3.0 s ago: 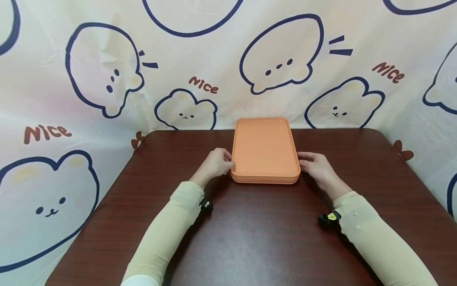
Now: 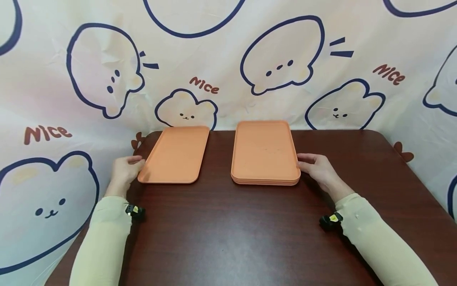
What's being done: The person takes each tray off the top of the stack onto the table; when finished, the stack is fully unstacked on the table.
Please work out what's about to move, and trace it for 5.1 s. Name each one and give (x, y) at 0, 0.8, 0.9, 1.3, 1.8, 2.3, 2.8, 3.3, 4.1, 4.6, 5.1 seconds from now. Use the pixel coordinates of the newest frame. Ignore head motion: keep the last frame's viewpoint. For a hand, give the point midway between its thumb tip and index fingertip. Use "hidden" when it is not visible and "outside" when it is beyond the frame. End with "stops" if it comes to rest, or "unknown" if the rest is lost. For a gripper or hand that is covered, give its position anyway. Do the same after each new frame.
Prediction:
orange plastic tray: (265, 150) (265, 150) (265, 150) (266, 150) (248, 150) (229, 150) (230, 149) (248, 147) (298, 149) (290, 152) (290, 154)
left hand: (140, 159) (218, 160) (223, 161) (228, 163) (211, 163) (194, 163) stops
right hand: (291, 159) (291, 159) (291, 160) (290, 161) (272, 160) (254, 160) (255, 157) (275, 154) (326, 158) (318, 161) (311, 156)

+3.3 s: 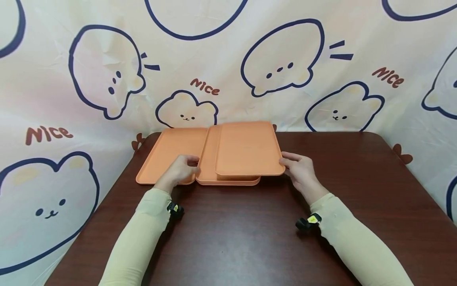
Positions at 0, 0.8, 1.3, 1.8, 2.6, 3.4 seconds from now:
orange plastic tray: (248, 148) (298, 151) (290, 154) stops
orange plastic tray: (211, 154) (211, 154) (211, 154) (211, 154) (211, 154) (224, 151)
right hand: (275, 155) (326, 160) (318, 163) (311, 158) (256, 163) (254, 160)

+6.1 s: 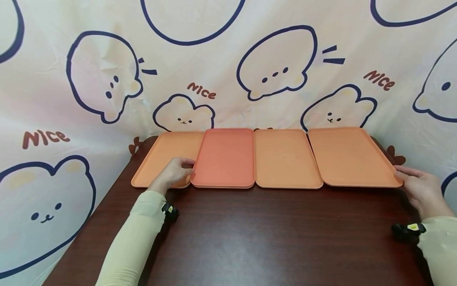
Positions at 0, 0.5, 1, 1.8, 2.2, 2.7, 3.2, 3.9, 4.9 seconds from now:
coral red plastic tray: (225, 157) (225, 157) (225, 157) (225, 157) (225, 157) (225, 157) (231, 154) (258, 164) hidden

